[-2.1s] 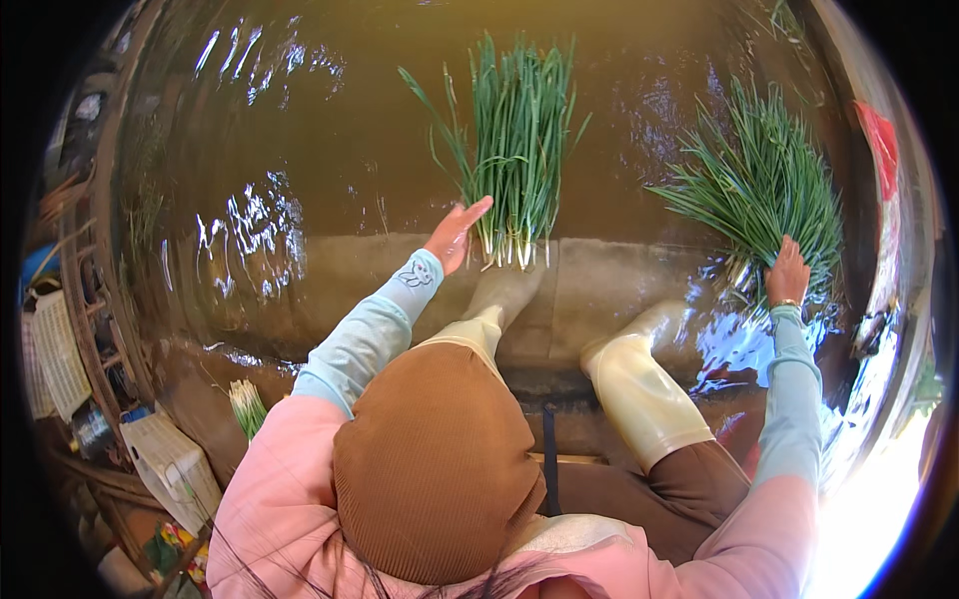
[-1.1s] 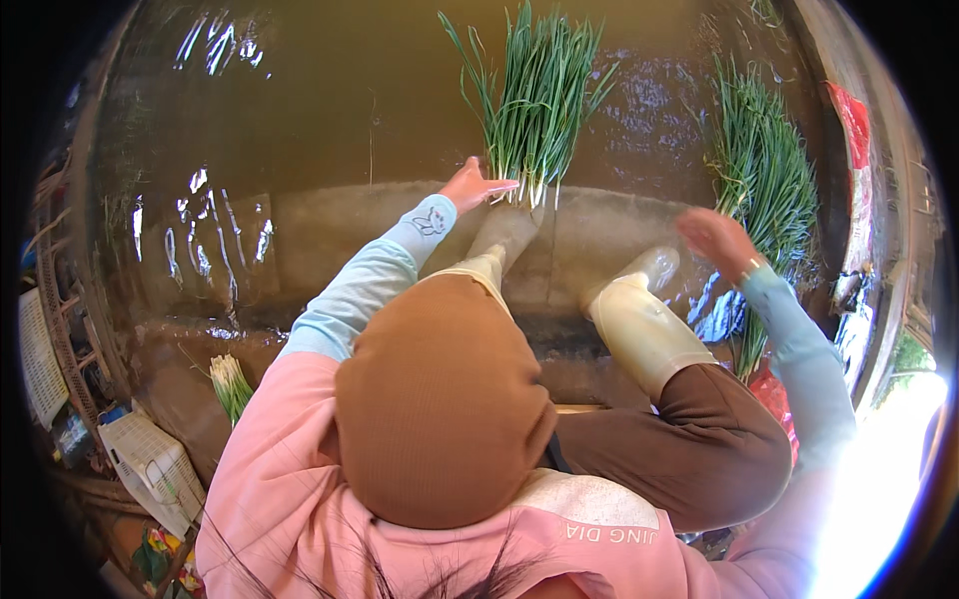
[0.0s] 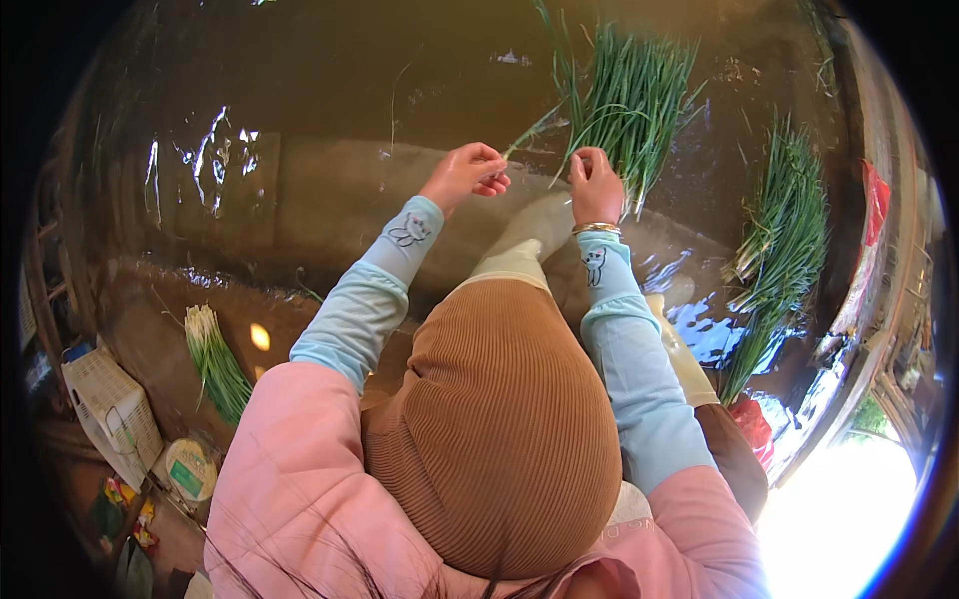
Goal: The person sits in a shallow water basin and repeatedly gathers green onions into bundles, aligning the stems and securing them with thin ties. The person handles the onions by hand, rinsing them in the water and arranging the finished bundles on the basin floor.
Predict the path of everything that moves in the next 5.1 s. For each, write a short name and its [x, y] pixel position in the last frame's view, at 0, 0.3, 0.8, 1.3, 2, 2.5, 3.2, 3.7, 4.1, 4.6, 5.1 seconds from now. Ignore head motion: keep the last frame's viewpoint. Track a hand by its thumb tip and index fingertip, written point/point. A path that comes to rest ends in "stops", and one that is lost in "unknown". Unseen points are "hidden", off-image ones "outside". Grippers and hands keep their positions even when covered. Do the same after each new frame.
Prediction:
small fan-shaped bunch of green onions: [533, 130] [520, 134] [528, 133] [507, 129] [475, 161] [548, 147] [543, 144] [531, 133] [512, 126] [467, 79] [490, 142]
left hand: [505, 160]/[506, 167] [483, 182]/[489, 184] [479, 176]/[489, 180] [462, 190]/[468, 202] [442, 219]/[448, 228] [559, 197]/[558, 204] [539, 188]/[540, 194] [524, 193]/[526, 197] [510, 181]/[516, 187] [492, 133]/[508, 138] [499, 204]/[505, 213]
right hand: [570, 159]/[576, 160] [486, 175]/[494, 180] [577, 251]/[591, 262] [563, 181]/[569, 196] [653, 87]/[645, 83] [628, 194]/[642, 199] [550, 187]/[554, 205] [535, 180]/[539, 189] [590, 183]/[591, 184] [609, 196]/[619, 200] [549, 191]/[554, 192]

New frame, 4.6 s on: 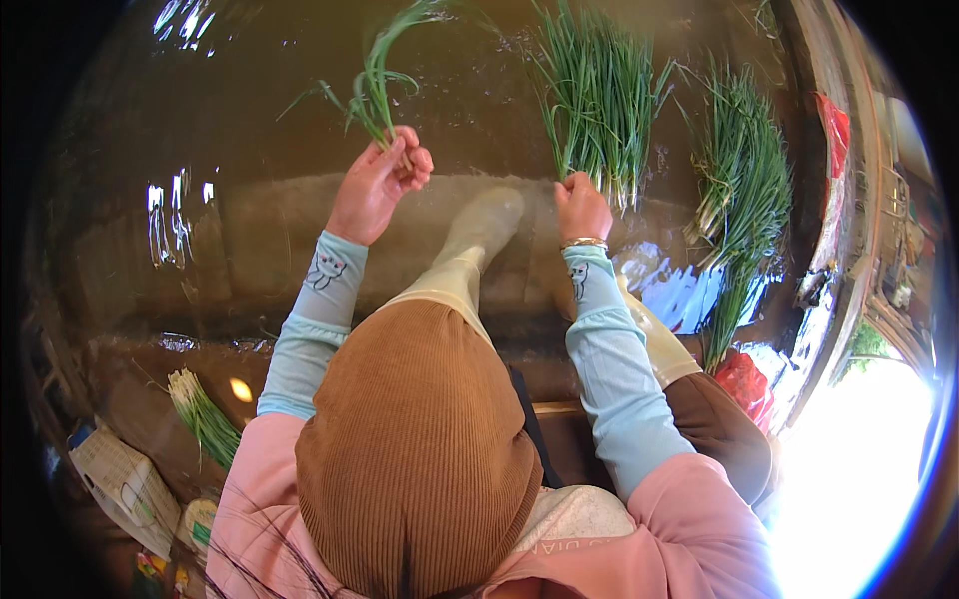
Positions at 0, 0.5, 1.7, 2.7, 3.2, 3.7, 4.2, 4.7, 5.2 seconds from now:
small fan-shaped bunch of green onions: [375, 97] [416, 153] [409, 139] [415, 133] [421, 140] [415, 136] [402, 146] [392, 160] [390, 166]
left hand: [410, 148]/[428, 148] [437, 214]/[445, 222] [449, 199]/[452, 202] [447, 190]/[457, 200] [459, 193]/[469, 201] [447, 200]/[448, 204] [438, 209]/[443, 219] [425, 225]/[434, 236] [411, 230]/[420, 251]
right hand: [550, 181]/[561, 184] [486, 190]/[491, 190] [606, 122]/[604, 119] [626, 170]/[631, 170] [494, 197]/[503, 197] [463, 198]/[468, 201] [522, 39]/[513, 37] [441, 82]/[426, 76] [516, 32]/[526, 16]

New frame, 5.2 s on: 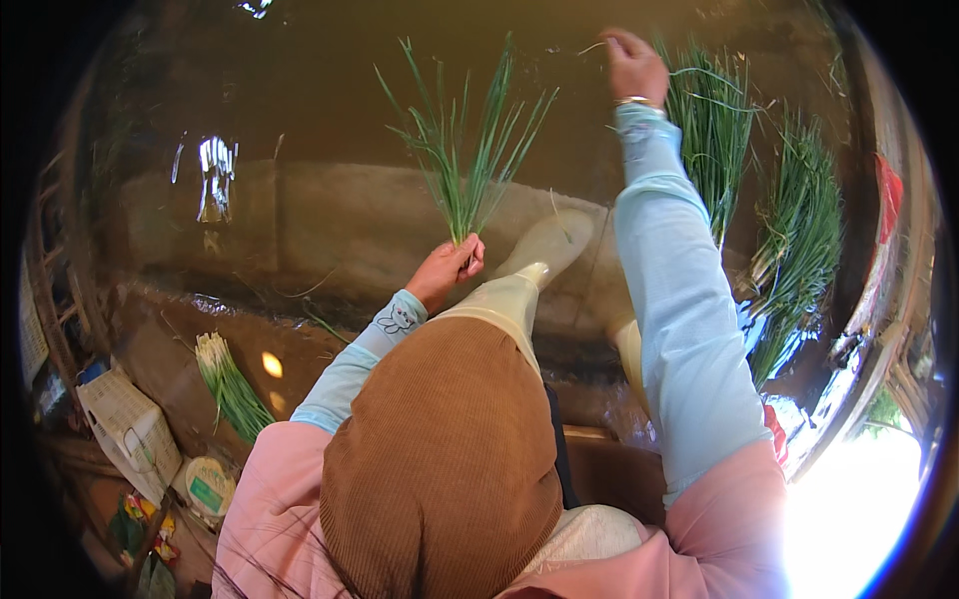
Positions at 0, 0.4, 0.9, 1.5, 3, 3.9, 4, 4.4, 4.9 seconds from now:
small fan-shaped bunch of green onions: [462, 168] [477, 134] [474, 120] [464, 121] [482, 141] [362, 64] [377, 76] [473, 135] [418, 98]
left hand: [475, 235]/[480, 258] [491, 201]/[497, 219] [505, 184]/[515, 199] [493, 189]/[507, 201] [493, 217]/[500, 229] [395, 119]/[429, 114] [437, 141]/[462, 139] [499, 206]/[505, 213] [430, 156]/[450, 156]
right hand: [605, 51]/[616, 36] [727, 224]/[725, 219] [608, 202]/[608, 203] [639, 201]/[649, 211] [505, 220]/[514, 227] [644, 170]/[642, 182] [629, 165]/[630, 175] [515, 196]/[521, 199] [629, 172]/[628, 179]

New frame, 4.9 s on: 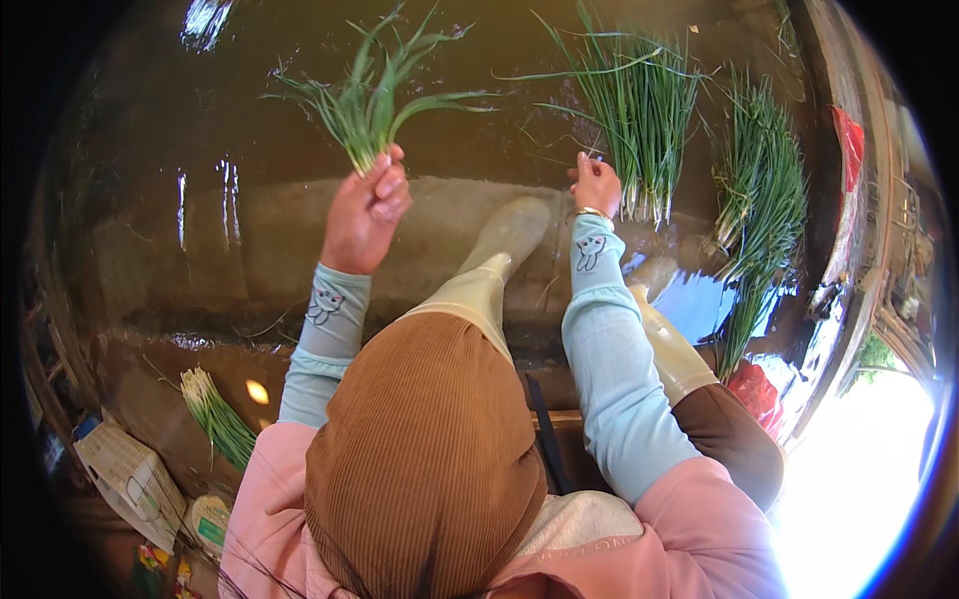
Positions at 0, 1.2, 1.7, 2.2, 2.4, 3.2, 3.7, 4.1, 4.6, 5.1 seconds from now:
small fan-shaped bunch of green onions: [363, 108] [395, 147] [396, 161] [398, 166] [396, 169] [316, 96] [418, 140] [412, 142] [409, 150] [404, 152]
left hand: [380, 162]/[399, 160] [447, 217]/[446, 215] [441, 230]/[449, 231] [434, 239]/[445, 251] [429, 242]/[437, 258] [362, 141]/[380, 146] [452, 204]/[458, 210] [443, 207]/[450, 213] [443, 211]/[450, 219] [435, 221]/[443, 233]
right hand: [580, 153]/[581, 161] [467, 190]/[468, 184] [471, 155]/[466, 150] [471, 94]/[454, 82] [462, 111]/[449, 104] [596, 183]/[611, 188] [467, 218]/[472, 215] [459, 191]/[461, 192] [480, 145]/[479, 130] [557, 39]/[551, 47]

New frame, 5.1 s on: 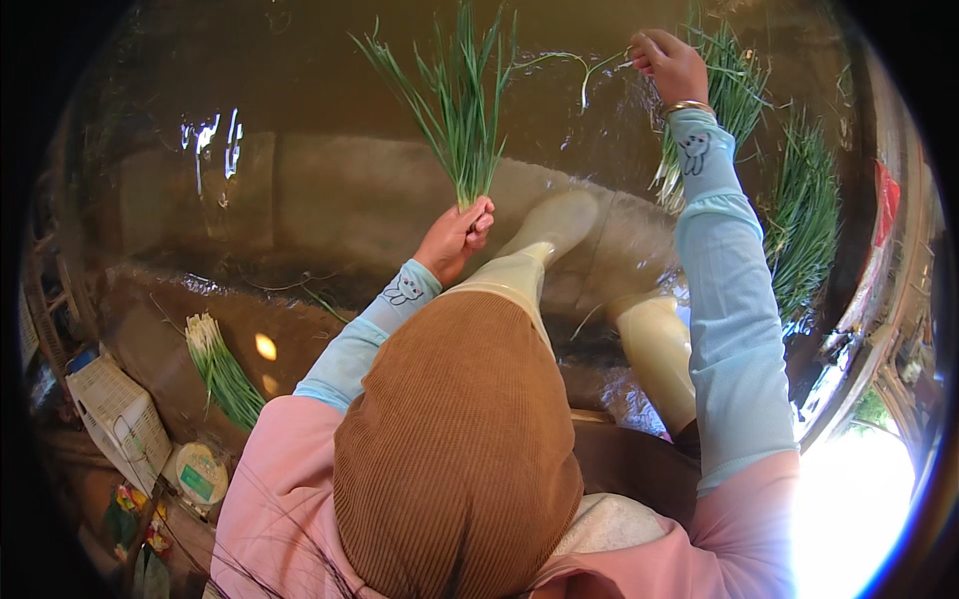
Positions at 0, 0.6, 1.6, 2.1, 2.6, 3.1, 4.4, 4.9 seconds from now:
small fan-shaped bunch of green onions: [462, 123] [464, 75] [461, 116] [454, 94] [472, 110] [475, 108] [379, 98] [425, 126]
left hand: [482, 198]/[488, 211] [505, 129]/[519, 143] [492, 192]/[499, 203] [491, 153]/[513, 156] [512, 176]/[523, 182] [498, 162]/[513, 170] [454, 151]/[477, 150] [475, 197]/[485, 195]
right hand: [635, 40]/[627, 46] [574, 91]/[558, 101] [756, 163]/[752, 160] [599, 150]/[598, 160] [520, 189]/[527, 194] [539, 182]/[544, 181] [516, 142]/[517, 155] [605, 250]/[618, 255]

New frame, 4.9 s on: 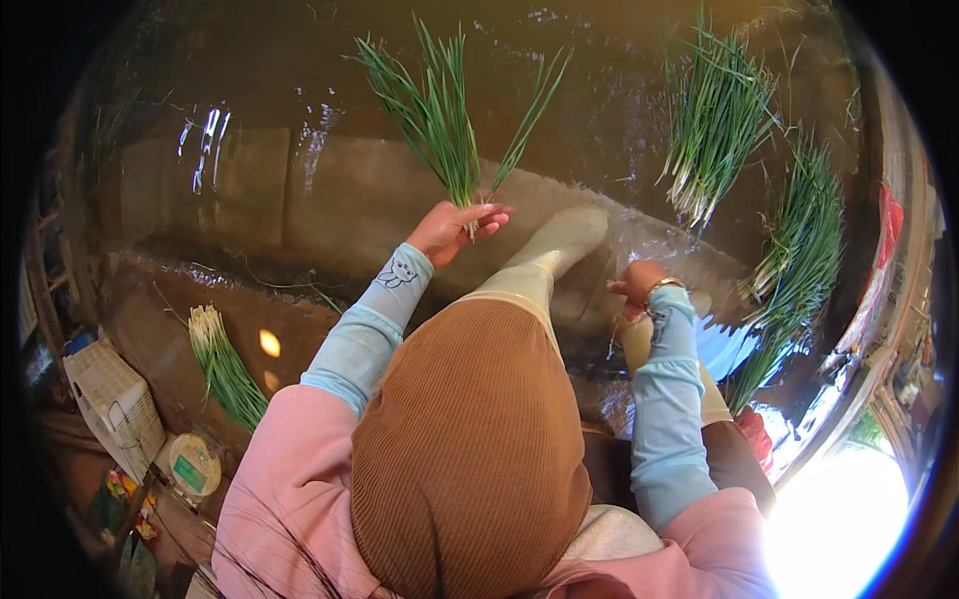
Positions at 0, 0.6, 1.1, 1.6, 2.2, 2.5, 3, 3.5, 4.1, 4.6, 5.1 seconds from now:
small fan-shaped bunch of green onions: [442, 132] [423, 97] [475, 138] [473, 125] [481, 149] [477, 132] [382, 46] [491, 119] [486, 130] [493, 142] [389, 23]
left hand: [487, 206]/[497, 203] [469, 150]/[498, 136] [511, 206]/[521, 204] [507, 207]/[514, 210] [512, 228]/[517, 233] [498, 214]/[507, 223] [433, 102]/[459, 97] [522, 194]/[528, 201] [522, 208]/[525, 219] [514, 219]/[519, 229] [413, 67]/[441, 67]
right hand: [612, 264]/[624, 269] [669, 158]/[678, 171] [548, 204]/[560, 200] [549, 231]/[558, 232] [541, 67]/[539, 71] [653, 84]/[642, 89] [678, 170]/[684, 179] [527, 205]/[533, 207] [532, 105]/[545, 89] [697, 77]/[695, 75] [674, 211]/[679, 214]

